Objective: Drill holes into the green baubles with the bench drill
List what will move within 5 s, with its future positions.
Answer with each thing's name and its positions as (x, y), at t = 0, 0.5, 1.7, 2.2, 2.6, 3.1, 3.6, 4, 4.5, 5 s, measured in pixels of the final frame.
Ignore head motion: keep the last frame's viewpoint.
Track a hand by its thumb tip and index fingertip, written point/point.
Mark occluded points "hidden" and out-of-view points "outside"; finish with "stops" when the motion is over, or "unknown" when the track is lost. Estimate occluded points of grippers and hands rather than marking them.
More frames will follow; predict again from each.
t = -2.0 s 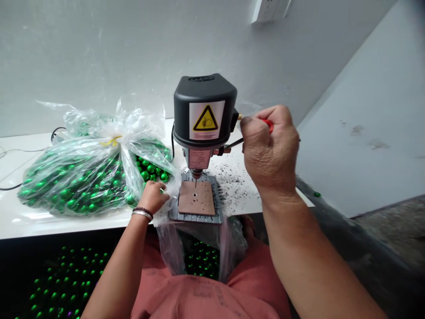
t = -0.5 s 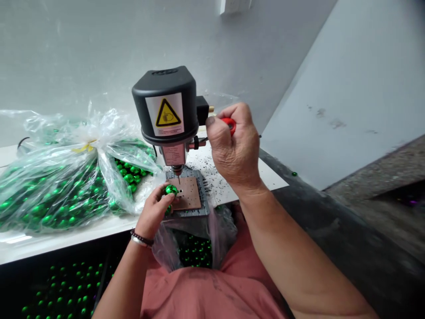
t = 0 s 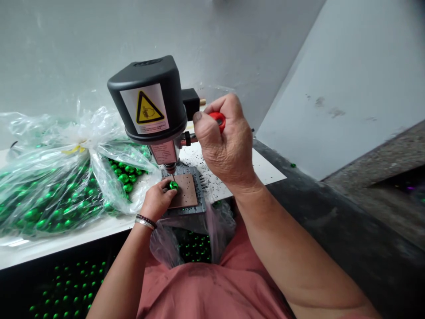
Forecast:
drill feed lever with red knob: (217, 122) (213, 92) (216, 169) (217, 159) (217, 110) (217, 115) stops
shiny green bauble: (173, 186) (177, 186) (176, 187) (176, 187) (174, 199) hidden hidden hidden hidden hidden
shiny green bauble: hidden hidden hidden hidden hidden (162, 215) (166, 195) (165, 191) (171, 186) (176, 186)
left hand: (174, 190)/(174, 181) (180, 190)/(179, 184) (179, 191)/(178, 189) (180, 192)/(178, 186) (175, 207)/(175, 191) (165, 195)/(170, 200) (167, 194)/(167, 189) (167, 190)/(166, 181) (176, 188)/(173, 180) (181, 190)/(176, 179)
right hand: (198, 113)/(205, 122) (189, 84)/(208, 101) (204, 164)/(203, 164) (204, 150)/(204, 153) (200, 101)/(203, 118) (198, 104)/(206, 122) stops

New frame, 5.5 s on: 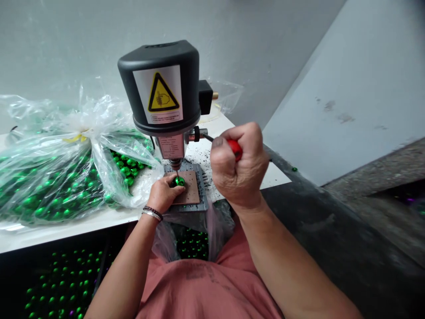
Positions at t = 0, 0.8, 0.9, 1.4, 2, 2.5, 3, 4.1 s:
drill feed lever with red knob: (234, 149) (228, 168) (223, 177) (236, 105) (235, 107) (234, 115) (237, 120) (233, 76)
shiny green bauble: (179, 183) (179, 183) (180, 184) (177, 203) hidden hidden hidden hidden
shiny green bauble: hidden hidden hidden hidden hidden (148, 171) (169, 188) (179, 182)
left hand: (183, 187)/(181, 175) (183, 188)/(180, 177) (183, 189)/(180, 177) (183, 210)/(182, 201) (132, 158)/(126, 155) (145, 176)/(148, 165) (164, 185)/(167, 175) (183, 187)/(180, 177)
right hand: (220, 141)/(221, 150) (214, 167)/(214, 164) (212, 171)/(213, 167) (215, 89)/(220, 107) (214, 96)/(217, 109) (215, 102)/(219, 115) (216, 107)/(220, 118) (209, 67)/(227, 89)

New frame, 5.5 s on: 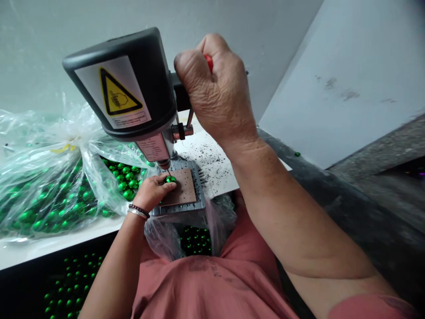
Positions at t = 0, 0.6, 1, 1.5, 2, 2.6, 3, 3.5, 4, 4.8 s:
drill feed lever with red knob: (207, 64) (207, 64) (207, 64) (210, 82) (213, 159) (212, 169) (215, 148) (209, 96) (209, 95) (203, 60)
shiny green bauble: (171, 181) (169, 181) (173, 183) (174, 182) (173, 183) (172, 184) (172, 184) (181, 237) hidden hidden
shiny green bauble: hidden hidden hidden hidden hidden hidden hidden hidden (154, 195) (168, 184)
left hand: (175, 184)/(172, 176) (173, 182)/(169, 176) (177, 186)/(172, 175) (178, 187)/(176, 176) (178, 187)/(177, 178) (176, 188)/(178, 180) (176, 190)/(177, 180) (171, 207)/(174, 199) (157, 194)/(157, 185) (171, 188)/(172, 178)
right hand: (180, 51)/(202, 76) (181, 44)/(209, 71) (181, 45)/(210, 71) (184, 70)/(203, 92) (195, 151)/(198, 155) (198, 164)/(197, 164) (197, 142)/(196, 145) (187, 85)/(192, 107) (186, 82)/(193, 108) (178, 43)/(197, 70)

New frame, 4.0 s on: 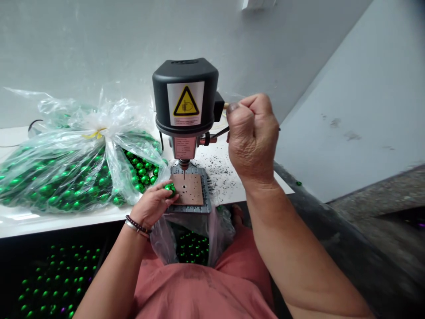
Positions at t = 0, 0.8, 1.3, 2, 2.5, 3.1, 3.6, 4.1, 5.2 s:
drill feed lever with red knob: (251, 113) (243, 86) (244, 86) (238, 161) (236, 170) (245, 89) (241, 89) (239, 88) (241, 86)
shiny green bauble: (169, 190) (181, 183) (186, 183) (185, 183) (185, 183) (183, 188) (186, 228) hidden hidden
shiny green bauble: hidden hidden hidden hidden hidden hidden hidden (158, 171) (176, 188)
left hand: (172, 190)/(173, 181) (183, 187)/(184, 179) (190, 187)/(189, 177) (190, 189)/(191, 180) (189, 189)/(190, 181) (187, 195)/(185, 181) (188, 232)/(187, 208) (158, 175)/(156, 168) (173, 189)/(177, 179)
right hand: (236, 101)/(234, 120) (226, 71)/(237, 93) (225, 73)/(238, 94) (228, 157)/(229, 160) (225, 167)/(223, 165) (232, 78)/(236, 99) unknown

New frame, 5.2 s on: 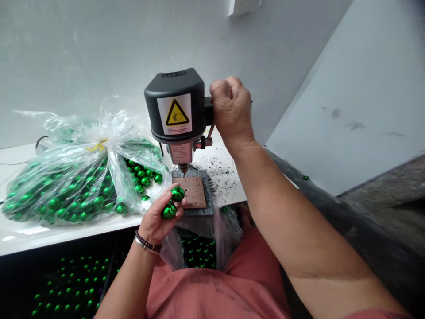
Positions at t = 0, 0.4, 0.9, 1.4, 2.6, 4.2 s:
drill feed lever with red knob: (229, 92) (231, 91) (232, 89) (232, 90) (231, 176) (237, 100)
shiny green bauble: (177, 193) (179, 190) (182, 186) (187, 186) (186, 188) hidden
left hand: (174, 194)/(177, 184) (183, 189)/(180, 184) (185, 188)/(184, 183) (189, 190)/(187, 181) (189, 191)/(187, 185) unknown
right hand: (217, 80)/(225, 99) (217, 78)/(227, 98) (216, 78)/(229, 97) (217, 77)/(230, 96) (222, 170)/(222, 170) (217, 94)/(230, 110)

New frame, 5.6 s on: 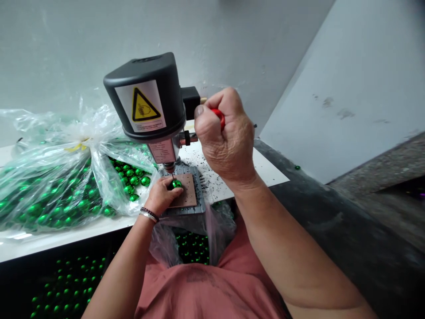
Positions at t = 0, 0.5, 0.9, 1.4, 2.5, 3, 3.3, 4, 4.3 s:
drill feed lever with red knob: (217, 119) (214, 163) (213, 170) (214, 167) (214, 100) stops
shiny green bauble: hidden hidden hidden hidden (137, 175) (168, 191) (171, 188) (170, 186) (173, 185)
right hand: (200, 107)/(207, 121) (200, 156)/(204, 158) (200, 166)/(203, 164) (201, 159)/(201, 158) (193, 88)/(200, 107) (194, 91)/(203, 109) (192, 95)/(205, 109) (190, 92)/(207, 107) (192, 91)/(207, 108)

